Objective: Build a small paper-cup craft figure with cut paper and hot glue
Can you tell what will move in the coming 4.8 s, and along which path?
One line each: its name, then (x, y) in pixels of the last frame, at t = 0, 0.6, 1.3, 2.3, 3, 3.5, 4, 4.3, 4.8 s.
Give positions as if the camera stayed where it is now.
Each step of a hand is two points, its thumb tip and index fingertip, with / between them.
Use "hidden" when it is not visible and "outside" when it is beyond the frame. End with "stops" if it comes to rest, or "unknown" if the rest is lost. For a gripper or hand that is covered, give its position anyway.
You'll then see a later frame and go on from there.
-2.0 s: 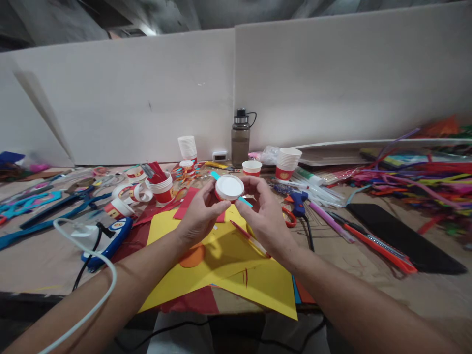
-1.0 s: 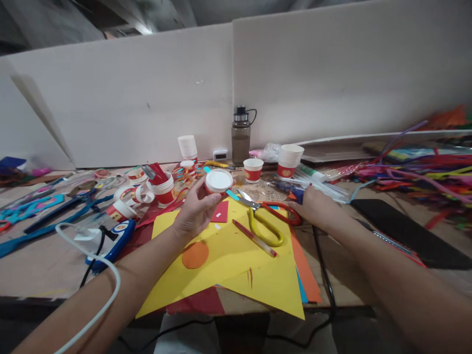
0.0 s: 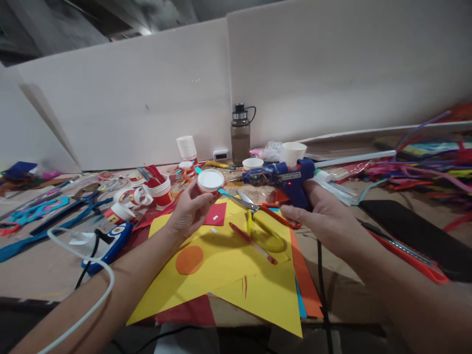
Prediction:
cut paper cup base with teal strips: (211, 180) (214, 184) (216, 185) (218, 185) (218, 186) (219, 190) (222, 193) stops
blue hot glue gun: (284, 177) (280, 181) (278, 182) (276, 184) (301, 174) (304, 185) (306, 199) stops
left hand: (215, 193)/(214, 175) (220, 196)/(215, 177) (223, 199)/(216, 177) (222, 197)/(218, 179) (218, 199)/(220, 179) (215, 204)/(222, 180) (219, 207)/(227, 184) (223, 212)/(229, 186) (220, 207)/(229, 188)
right hand: (278, 203)/(276, 182) (276, 204)/(272, 188) (275, 204)/(272, 188) (275, 207)/(269, 189) (293, 188)/(297, 189) (269, 188)/(268, 177) (233, 204)/(236, 186) (234, 207)/(239, 189) (234, 208)/(239, 189)

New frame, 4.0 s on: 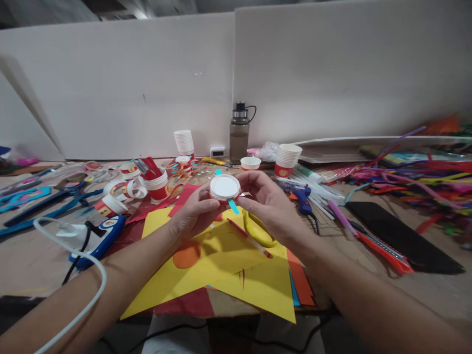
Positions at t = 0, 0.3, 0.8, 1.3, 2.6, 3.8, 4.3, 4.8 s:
left hand: (222, 202)/(229, 180) (226, 207)/(231, 181) (223, 202)/(231, 183) (225, 204)/(234, 185) (225, 203)/(236, 186) (228, 205)/(238, 190) (227, 201)/(234, 183) (214, 194)/(226, 177)
right hand: (236, 199)/(239, 182) (238, 202)/(242, 185) (237, 203)/(242, 185) (239, 201)/(243, 187) (238, 204)/(243, 188) (238, 205)/(245, 189) (236, 203)/(243, 189) (253, 202)/(253, 191)

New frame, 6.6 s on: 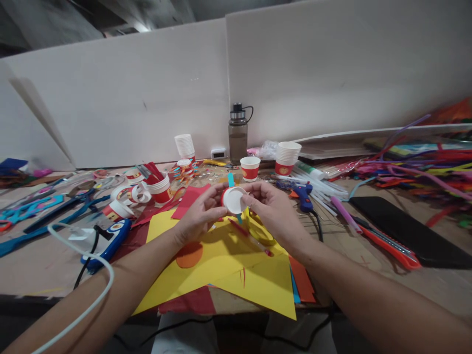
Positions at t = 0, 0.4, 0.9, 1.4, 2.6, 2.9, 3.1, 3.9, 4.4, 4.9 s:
cut paper cup base with teal strips: (234, 201) (234, 200) (234, 199) (236, 198) (220, 192) (220, 191) (223, 194) (229, 201) stops
left hand: (227, 208)/(231, 185) (223, 200)/(232, 187) (222, 195)/(230, 186) (223, 196)/(235, 191) (222, 194)/(221, 186) (223, 195)/(222, 186) (224, 198)/(225, 189) (230, 203)/(234, 198) (229, 202)/(225, 194) (227, 201)/(226, 192)
right hand: (242, 196)/(241, 192) (241, 197)/(242, 193) (242, 196)/(243, 192) (241, 198)/(243, 192) (248, 193)/(244, 199) (253, 203)/(245, 205) (252, 201)/(246, 202) (235, 203)/(238, 200) (233, 207)/(238, 203) (232, 209)/(238, 205)

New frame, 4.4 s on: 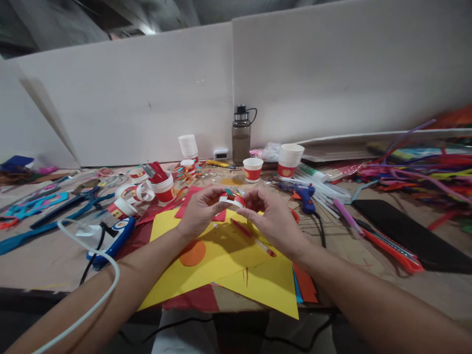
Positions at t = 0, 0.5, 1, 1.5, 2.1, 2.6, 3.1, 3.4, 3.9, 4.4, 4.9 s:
cut paper cup base with teal strips: (232, 201) (232, 200) (231, 203) (230, 204) (229, 205) (228, 206) (229, 206) (230, 205) (233, 204) (231, 200) (220, 195)
left hand: (233, 202)/(229, 194) (231, 201)/(230, 192) (232, 198)/(226, 188) (230, 200)/(224, 194) (230, 201)/(224, 194) (227, 204)/(224, 198) (226, 206)/(225, 201) (224, 209)/(225, 203) (229, 212)/(229, 203) (229, 201)/(221, 191) (221, 186)/(220, 183)
right hand: (237, 208)/(242, 203) (236, 209)/(241, 206) (237, 204)/(240, 204) (236, 206)/(241, 207) (235, 208)/(242, 207) (234, 211)/(241, 210) (234, 213)/(240, 211) (236, 213)/(240, 211) (243, 206)/(244, 205) (247, 207)/(241, 201) (258, 203)/(258, 215)

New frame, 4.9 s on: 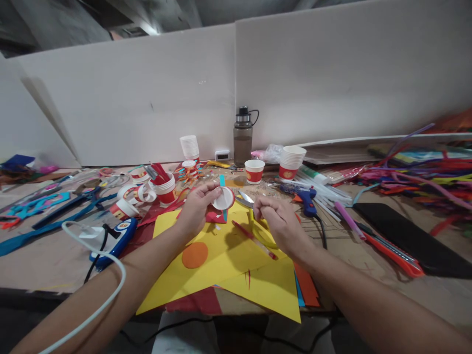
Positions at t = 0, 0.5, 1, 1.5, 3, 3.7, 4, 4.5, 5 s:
cut paper cup base with teal strips: (223, 198) (201, 189) (205, 192) (210, 200) (220, 206) stops
red pen: (254, 240) (254, 240) (237, 218) (244, 205) (243, 201) stops
left hand: (224, 188)/(222, 185) (202, 179)/(206, 180) (207, 182)/(205, 180) (208, 183)/(213, 185) (216, 186)/(225, 194) (218, 187)/(229, 191) stops
right hand: (261, 206)/(260, 219) (248, 209)/(247, 212) (243, 223)/(242, 223) (239, 204)/(244, 191) (228, 198)/(229, 194) stops

